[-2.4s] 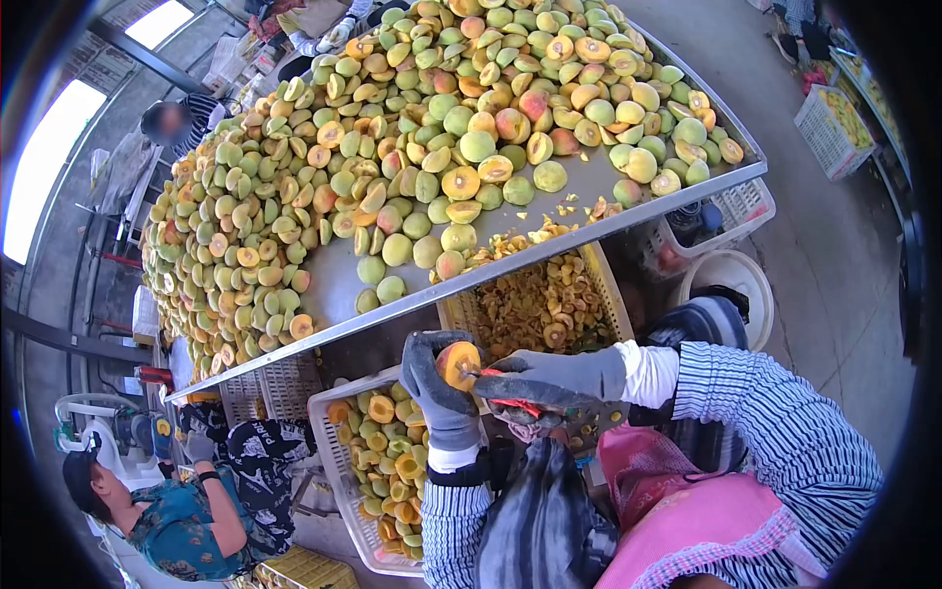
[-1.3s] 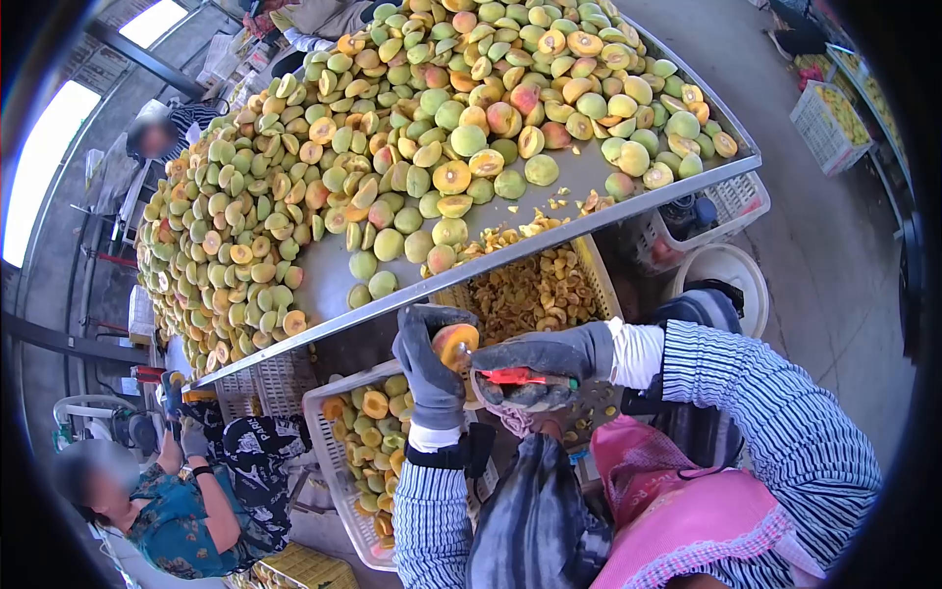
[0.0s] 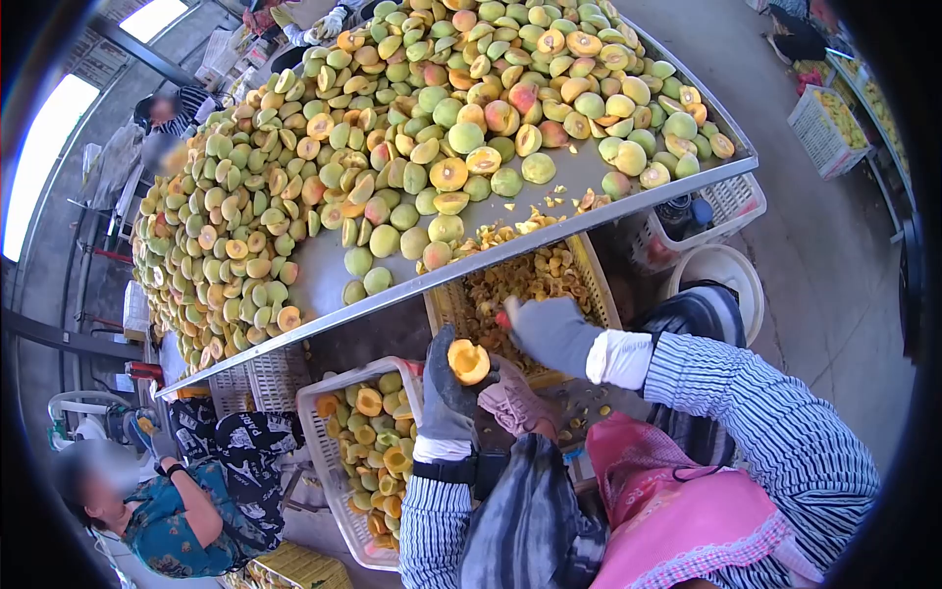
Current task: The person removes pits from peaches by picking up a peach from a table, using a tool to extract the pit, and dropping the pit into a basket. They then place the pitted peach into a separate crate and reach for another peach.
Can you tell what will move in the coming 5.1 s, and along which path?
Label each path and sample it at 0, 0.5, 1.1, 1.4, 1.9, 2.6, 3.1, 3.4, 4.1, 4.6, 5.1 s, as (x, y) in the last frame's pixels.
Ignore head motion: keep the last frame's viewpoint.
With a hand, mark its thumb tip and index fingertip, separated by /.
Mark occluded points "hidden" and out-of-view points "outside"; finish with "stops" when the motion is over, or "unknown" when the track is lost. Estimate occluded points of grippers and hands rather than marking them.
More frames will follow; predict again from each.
red-handled pitting tool: (503, 320) (526, 165) (498, 282) (490, 326) (479, 356) (511, 382) (511, 314) (487, 318) (497, 181) (471, 198) (483, 333)
yellow-green peach half: (539, 168) (507, 221) (459, 302) (451, 318) (446, 351) (457, 349) (430, 333) (454, 340) hidden hidden hidden
green peach half: (506, 181) (506, 181) (506, 181) (506, 181) (506, 181) (506, 181) (506, 181) (506, 181) (489, 211) (470, 260) (447, 320)
left hand: (459, 347)/(454, 330) (351, 390)/(349, 378) (465, 311)/(444, 282) (431, 314)/(433, 295) (422, 332)/(417, 310) (435, 316)/(435, 282) (366, 305)/(409, 293) (422, 317)/(423, 296) (364, 374)/(348, 355) (443, 314)/(413, 287) (424, 319)/(426, 298)
right hand: (515, 332)/(520, 310) (535, 184)/(535, 154) (477, 309)/(470, 295) (478, 346)/(490, 310) (470, 377)/(480, 358) (485, 363)/(487, 403) (509, 349)/(514, 318) (498, 334)/(497, 303) (497, 206)/(504, 192) (469, 230)/(464, 208) (474, 359)/(494, 331)

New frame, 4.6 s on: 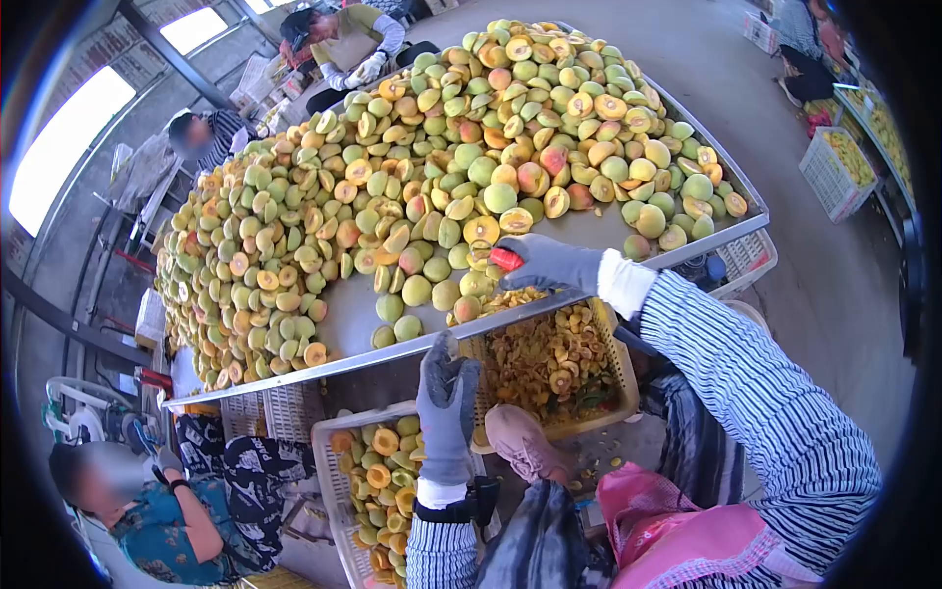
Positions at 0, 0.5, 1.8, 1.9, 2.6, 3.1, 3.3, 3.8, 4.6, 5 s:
red-handled pitting tool: (505, 258) (511, 383) (542, 419) (544, 421) (535, 332) (464, 286) (491, 249) (516, 386) (498, 415) (522, 427)
green peach half: (502, 316) (478, 370) (506, 383) (496, 379) (472, 396) hidden hidden hidden hidden hidden
yellow peach half: (475, 284) (475, 284) (475, 284) (475, 284) (475, 284) (485, 275) (489, 272) (473, 372) (469, 406) (477, 391)
left hand: (474, 364)/(447, 337) (457, 367)/(459, 348) (499, 364)/(504, 353) (484, 351)/(498, 350) (433, 368)/(458, 363) (365, 435)/(367, 429) (397, 407)/(400, 393) (443, 372)/(460, 354) (415, 392)/(457, 380) (420, 381)/(466, 363)
right hand: (501, 287)/(497, 266) (503, 406)/(521, 382) (522, 402)/(525, 435) (523, 408)/(527, 435) (537, 343)/(545, 321) (474, 288)/(466, 279) (492, 278)/(487, 242) (509, 406)/(522, 377) (492, 438)/(499, 431) (501, 406)/(509, 435)

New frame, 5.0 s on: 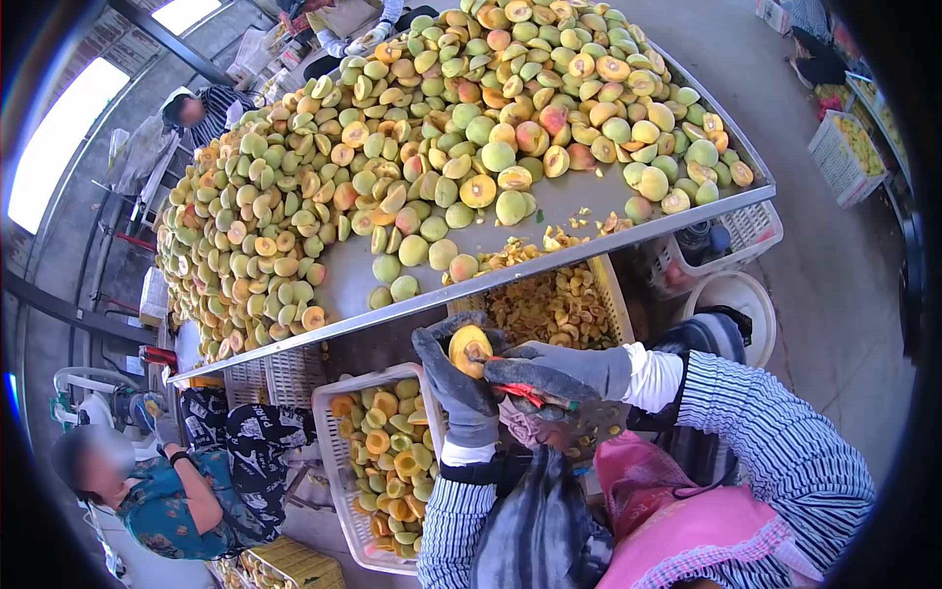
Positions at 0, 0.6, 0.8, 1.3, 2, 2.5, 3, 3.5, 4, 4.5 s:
red-handled pitting tool: (515, 389) (511, 355) (509, 346) (504, 322) (512, 335) (509, 344) (517, 352) (510, 349) (457, 250) (462, 264)
yellow peach half: (469, 350) (491, 351) (495, 350) (491, 356) (474, 355) (486, 362) (496, 374) (488, 381) hidden hidden
red-blushed peach half: (464, 268) (464, 268) (464, 268) (464, 268) (464, 268) (464, 268) (464, 268) (464, 268) (459, 270) (457, 303)
left hand: (411, 340)/(459, 321) (462, 302)/(499, 339) (482, 309)/(494, 338) (444, 318)/(485, 311) (467, 351)/(477, 333) (489, 363)/(490, 344) (498, 371)/(500, 355) (492, 379)/(489, 354) (394, 403)/(377, 385) (463, 331)/(426, 293)
right hand: (494, 366)/(503, 397) (510, 380)/(537, 367) (535, 356)/(535, 332) (497, 359)/(498, 330) (522, 353)/(513, 320) (520, 358)/(512, 323) (533, 353)/(528, 340) (516, 361)/(519, 342) (462, 269)/(467, 242) (447, 291)/(461, 288)

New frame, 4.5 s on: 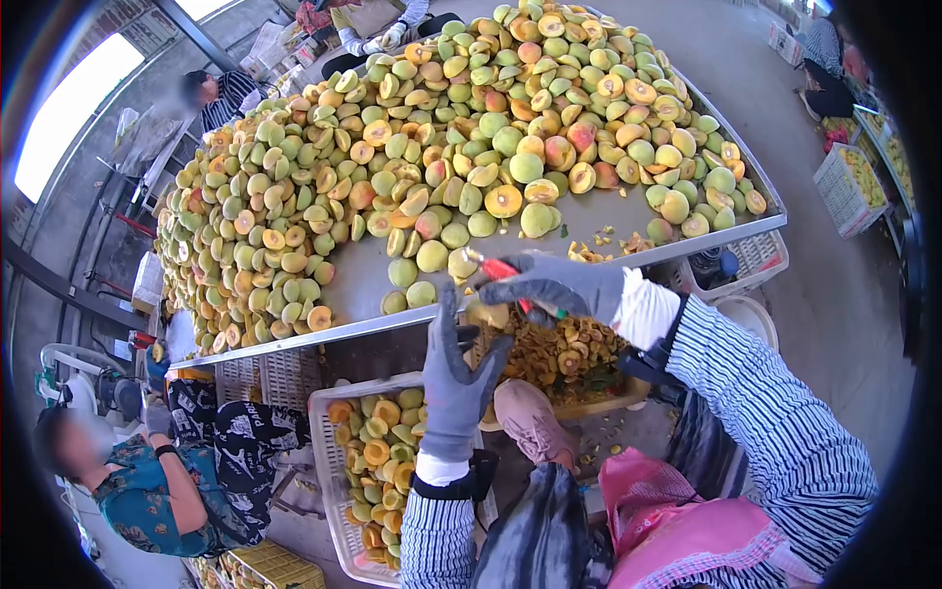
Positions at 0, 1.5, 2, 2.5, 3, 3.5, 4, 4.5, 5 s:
red-handled pitting tool: (499, 271) (520, 386) (549, 403) (552, 396) (568, 389) (552, 386) (537, 376) (532, 213) (504, 307)
red-blushed peach half: (486, 312) (487, 376) (503, 371) (504, 351) (531, 355) (522, 375) (501, 381) hidden hidden
yellow-green peach half: (536, 221) (536, 221) (536, 221) (536, 221) (536, 221) (536, 221) (536, 221) (532, 223) (477, 343)
left hand: (494, 340)/(458, 298) (424, 358)/(476, 347) (480, 347)/(493, 339) (482, 330)/(488, 316) (512, 317)/(538, 312) (491, 327)/(521, 337) (469, 350)/(489, 349) (361, 410)/(358, 403) (495, 353)/(468, 319)
right hand: (485, 297)/(493, 296) (511, 408)/(517, 403) (528, 376)/(529, 422) (543, 365)/(544, 407) (551, 365)/(565, 410) (549, 402)/(560, 378) (537, 396)/(549, 367) (539, 226)/(541, 196) (486, 331)/(504, 313)

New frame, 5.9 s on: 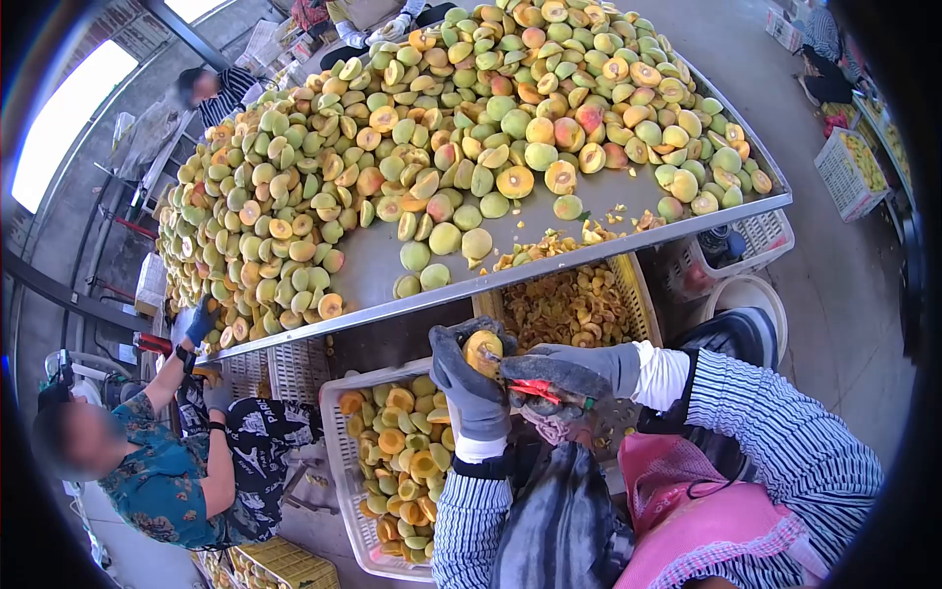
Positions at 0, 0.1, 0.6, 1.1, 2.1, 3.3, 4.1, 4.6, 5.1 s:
red-handled pitting tool: (533, 387) (533, 386) (546, 321) (562, 279) (578, 190) (528, 361) (578, 379) (616, 310) (561, 161)
yellow-green peach half: (483, 352) (483, 351) (515, 315) (527, 305) hidden hidden hidden hidden hidden
small green peach half: (568, 208) (568, 208) (568, 208) (568, 208) (567, 207) (496, 351) (538, 343) (488, 353) hidden
left hand: (430, 333)/(475, 327) (465, 332)/(478, 324) (485, 267)/(523, 296) (493, 292)/(519, 275) (382, 408)/(366, 395) (459, 332)/(496, 323) (528, 318)/(542, 326) (466, 339)/(484, 333) (374, 420)/(375, 407)
right hand: (508, 367)/(518, 402) (512, 365)/(520, 395) (545, 346)/(566, 335) (545, 314)/(545, 301) (574, 211)/(585, 185) (520, 383)/(532, 364) (563, 352)/(574, 400) (604, 321)/(615, 333) (560, 175)/(571, 153)

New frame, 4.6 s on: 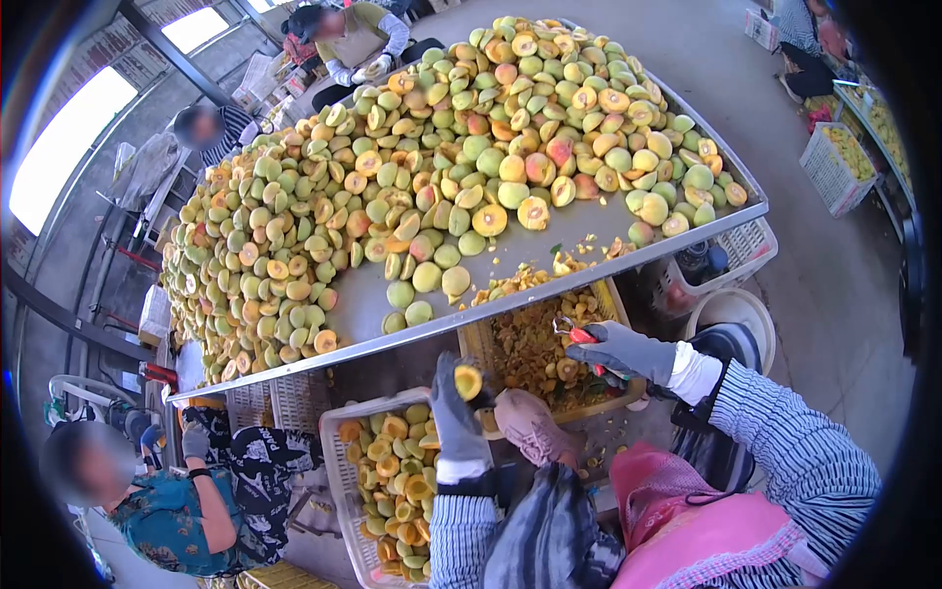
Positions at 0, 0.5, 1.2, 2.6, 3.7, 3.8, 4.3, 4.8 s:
red-handled pitting tool: (581, 337) (529, 197) (482, 347) (507, 408) (545, 356) (564, 354) (534, 359) (563, 341)
yellow-orange peach half: hidden hidden (453, 361) (472, 371) (488, 356) (479, 363) (483, 377) (460, 396)
left hand: (443, 370)/(461, 364) (367, 445)/(368, 433) (411, 361)/(448, 328) (444, 346)/(465, 355) (448, 323)/(486, 332) (437, 334)/(479, 339) (443, 359)/(477, 351) (422, 378)/(447, 375)
right hand: (569, 349)/(583, 359) (529, 212)/(539, 189) (471, 366)/(475, 348) (486, 404)/(502, 424) (539, 376)/(554, 367) (565, 376)/(579, 359) (530, 379)/(531, 350) (564, 360)/(573, 340)

